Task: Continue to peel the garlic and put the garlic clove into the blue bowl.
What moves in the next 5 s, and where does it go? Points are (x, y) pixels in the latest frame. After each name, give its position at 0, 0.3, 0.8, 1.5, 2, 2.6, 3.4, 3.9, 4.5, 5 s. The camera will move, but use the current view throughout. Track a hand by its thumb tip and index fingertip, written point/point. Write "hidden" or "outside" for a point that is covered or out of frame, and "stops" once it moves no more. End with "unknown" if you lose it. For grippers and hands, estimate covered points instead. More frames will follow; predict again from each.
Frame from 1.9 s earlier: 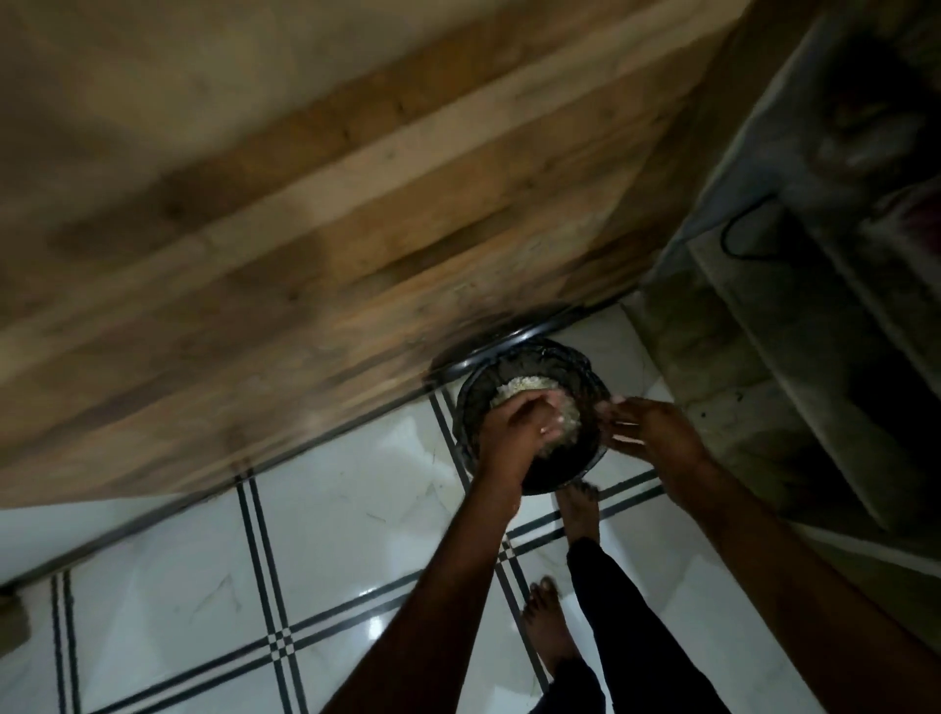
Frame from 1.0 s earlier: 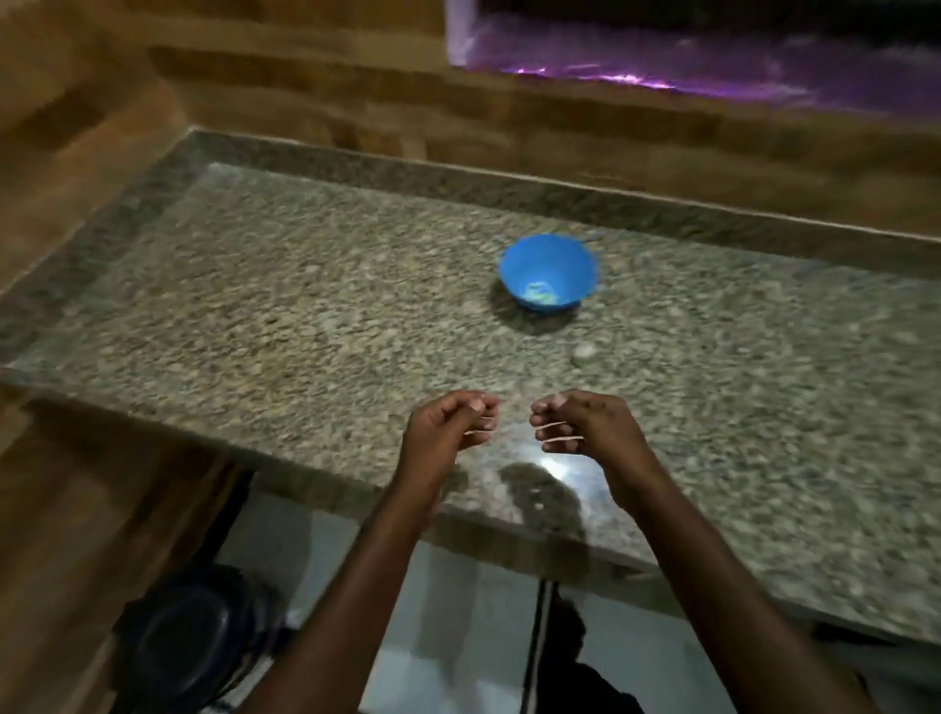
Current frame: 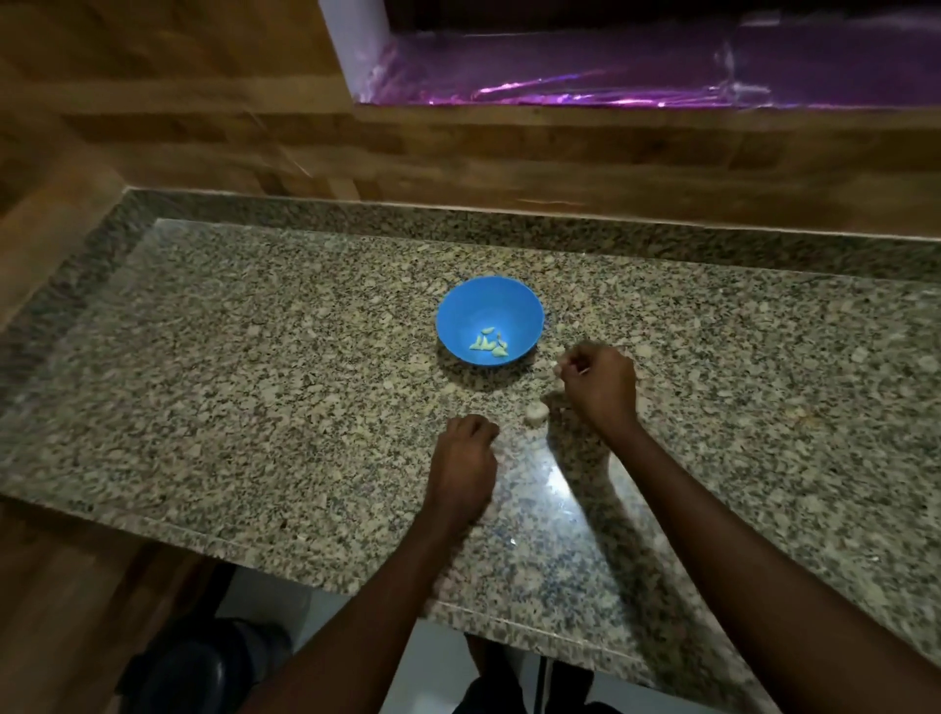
white garlic bulb: (537, 414) (537, 414) (534, 412) (550, 411) (558, 409) (561, 409) (551, 409) (534, 423) stops
peeled garlic clove: (560, 367) (508, 322) hidden hidden hidden hidden hidden hidden hidden hidden
garlic clove: hidden hidden hidden hidden hidden hidden (573, 420) (587, 450) (589, 474) (587, 470)
left hand: (484, 459)/(494, 436) (476, 449)/(489, 432) (526, 426)/(533, 404) (542, 420)/(542, 407) (544, 415)/(550, 395) (550, 413)/(555, 390) (538, 416)/(542, 399) (532, 424)/(531, 410) (541, 492)/(548, 466) (541, 493)/(551, 456)
right hand: (564, 368)/(564, 372) (506, 320)/(505, 325) (542, 419)/(546, 424) (567, 412)/(561, 417) (573, 414)/(571, 412) (572, 419)/(572, 419) (573, 435)/(572, 425) (585, 458)/(586, 459) (593, 475)/(598, 483) (583, 465)/(592, 472)

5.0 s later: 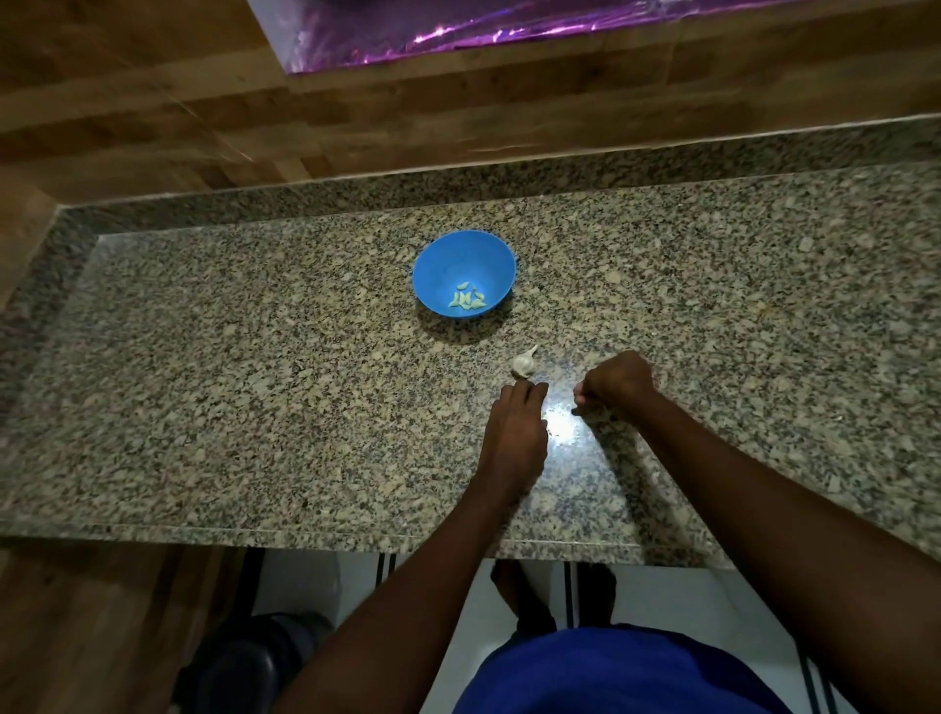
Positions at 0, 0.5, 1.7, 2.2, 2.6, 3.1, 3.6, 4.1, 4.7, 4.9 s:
garlic clove: (579, 395) (586, 390) (595, 384) (588, 402) (592, 391) (599, 384) (597, 373) (594, 372) (581, 376) (581, 379)
left hand: (541, 423)/(544, 388) (572, 397)/(577, 390) (586, 379)/(586, 381) (572, 407)/(575, 405) (578, 396)/(579, 400) (594, 381)/(591, 385) (587, 374)/(590, 373) (587, 376)/(592, 379) (580, 379)/(584, 375) (579, 383)/(584, 377)
right hand: (575, 390)/(584, 395) (597, 397)/(594, 399) (601, 391)/(607, 398) (596, 403)/(608, 415) (600, 390)/(605, 413) (602, 390)/(607, 403) (603, 377)/(607, 392) (609, 382)/(605, 398) (618, 404)/(616, 408) (608, 403)/(600, 399)

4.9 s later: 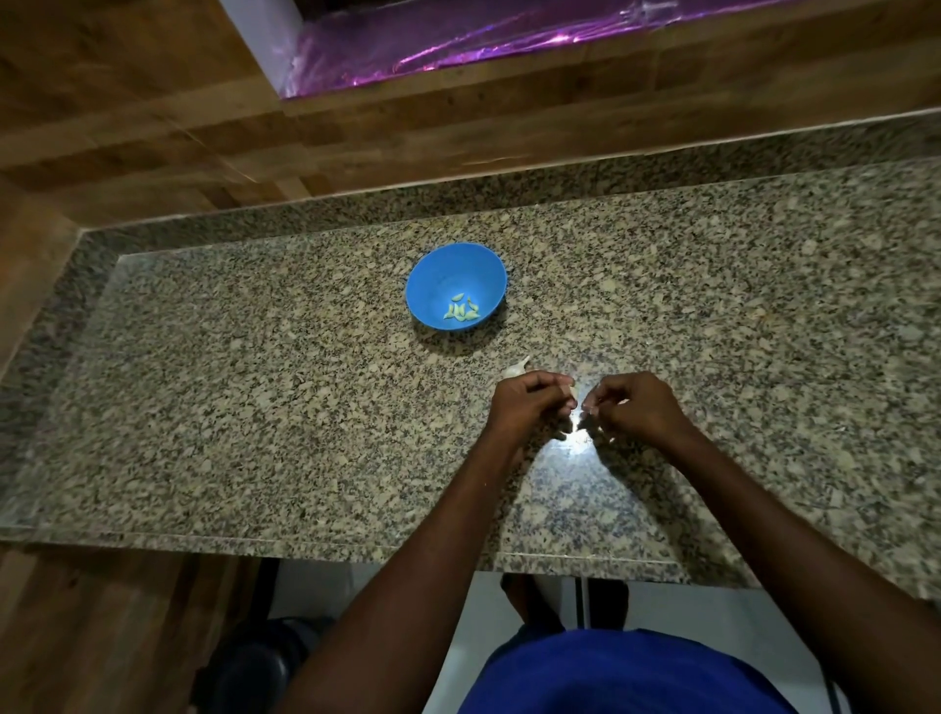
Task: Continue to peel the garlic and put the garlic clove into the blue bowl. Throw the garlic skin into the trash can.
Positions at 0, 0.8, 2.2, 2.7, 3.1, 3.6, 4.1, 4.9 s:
garlic clove: (569, 392) (581, 408) (627, 388) (645, 340) hidden hidden hidden hidden
papery garlic skin: (588, 408) (585, 413) (596, 414) (573, 413) (525, 453) (230, 646) outside outside
left hand: (567, 395)/(571, 389) (572, 407)/(574, 411) (571, 464)/(583, 444) (552, 435)/(570, 431) (529, 456)/(531, 453) (232, 650)/(228, 639) outside outside
right hand: (597, 415)/(589, 411) (592, 406)/(592, 408) (634, 392)/(637, 403) (660, 364)/(649, 363) (572, 441)/(577, 448) (263, 635)/(262, 634) outside (232, 699)/(235, 698)

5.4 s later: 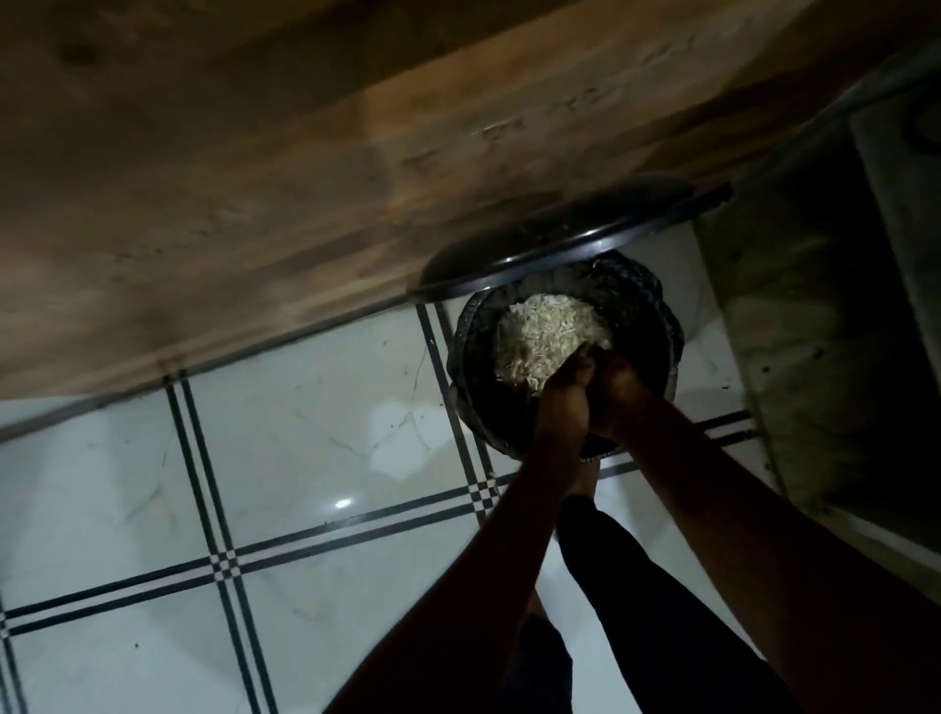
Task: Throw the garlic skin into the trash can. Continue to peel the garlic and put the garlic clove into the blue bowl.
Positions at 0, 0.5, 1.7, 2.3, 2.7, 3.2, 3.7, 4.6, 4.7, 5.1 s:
left hand: (590, 372)/(583, 369) (576, 354)/(566, 337) unknown
right hand: (586, 356)/(560, 364) (631, 315)/(592, 325) unknown

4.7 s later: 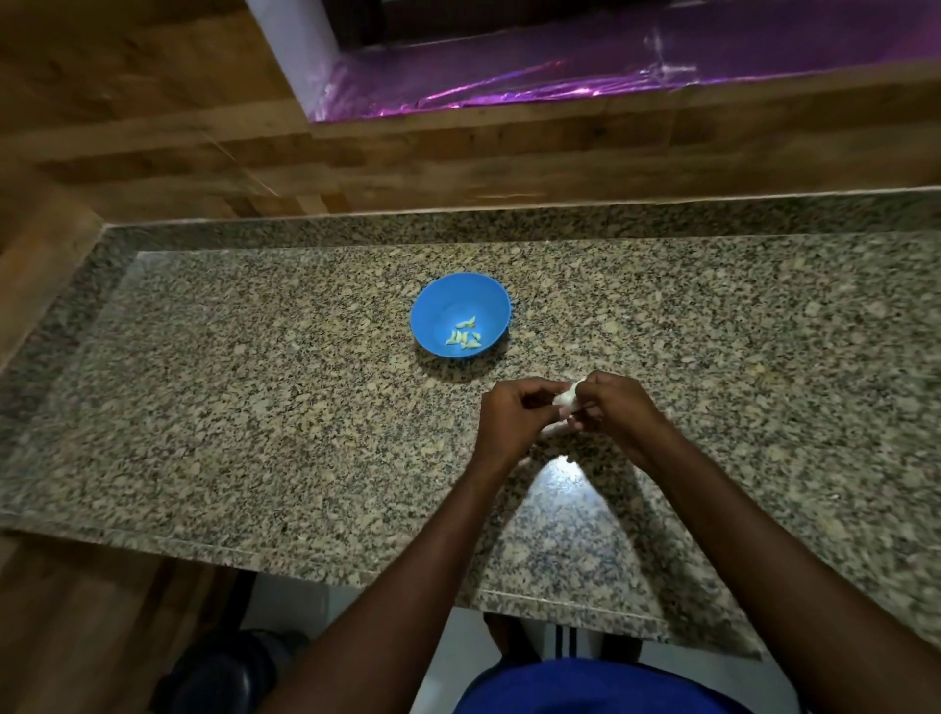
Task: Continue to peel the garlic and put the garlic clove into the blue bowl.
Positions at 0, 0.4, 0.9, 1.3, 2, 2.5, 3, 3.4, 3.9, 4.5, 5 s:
white garlic bulb: (569, 397) (557, 387) (548, 394) stops
garlic clove: hidden (575, 398) (574, 412) (574, 418) (577, 419) (577, 424) (570, 427) (569, 423) (574, 421) (573, 429) (579, 432)
left hand: (566, 412)/(563, 389) (550, 402)/(550, 377) (517, 423)/(519, 387) (516, 448)/(511, 406) (519, 456)/(510, 405) (521, 457)/(512, 407) (545, 440)/(549, 429) (561, 425)/(563, 430) (563, 427)/(565, 426) (571, 435)/(569, 435) (570, 435)/(567, 432)
right hand: (580, 404)/(581, 403) (577, 407)/(571, 396) (579, 423)/(582, 428) (567, 433)/(578, 435) (576, 434)/(588, 438) (572, 430)/(584, 431) (574, 436)/(574, 437) (575, 428)/(579, 438) (583, 421)/(583, 440) (580, 433)/(588, 454) (589, 444)/(589, 450)

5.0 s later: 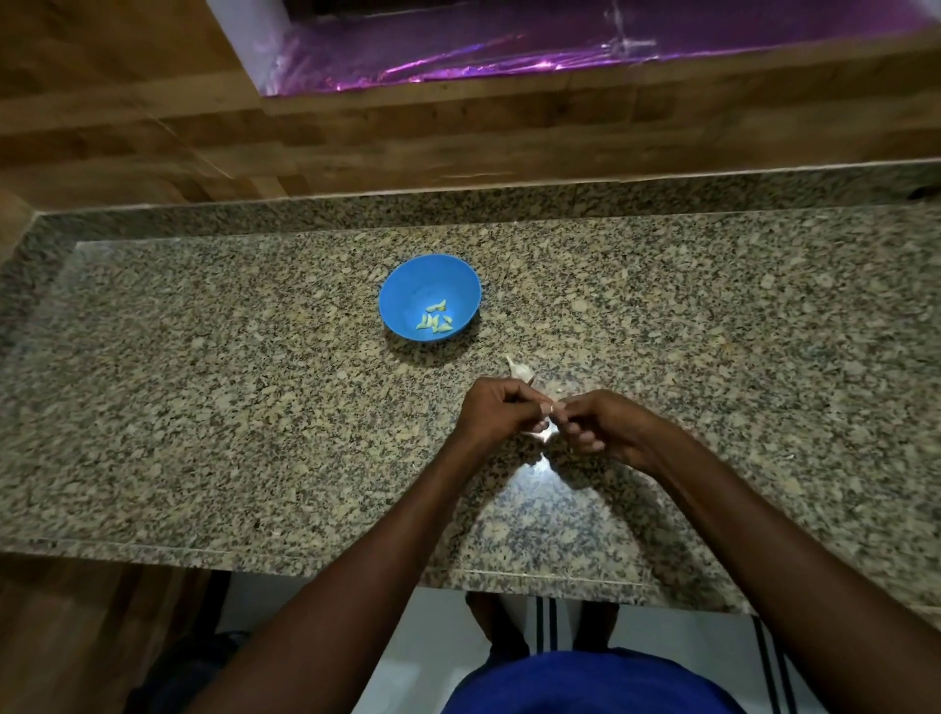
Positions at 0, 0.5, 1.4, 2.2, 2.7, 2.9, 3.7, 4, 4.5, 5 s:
garlic clove: (553, 408) (552, 411) (545, 401) (548, 418) (545, 417) (545, 420) (555, 423) (555, 420) (555, 401) (555, 367)
papery garlic skin: hidden hidden hidden hidden (568, 437) (567, 436) (562, 434) (564, 429) (582, 418) (569, 439)
left hand: (545, 411)/(542, 409) (533, 406)/(545, 408) (538, 406)/(538, 399) (540, 423)/(544, 405) (538, 424)/(546, 415) (542, 424)/(553, 415) (544, 425)/(549, 420) (549, 425)/(556, 416) (553, 398)/(554, 404) (536, 377)/(551, 370)
right hand: (563, 419)/(563, 424) (562, 422)/(572, 424) (555, 405)/(551, 422) (567, 425)/(565, 442) (565, 427)/(569, 440) (553, 416)/(562, 430) (560, 418)/(568, 434) (561, 422)/(572, 435) (578, 437)/(576, 438) (573, 437)/(575, 442)

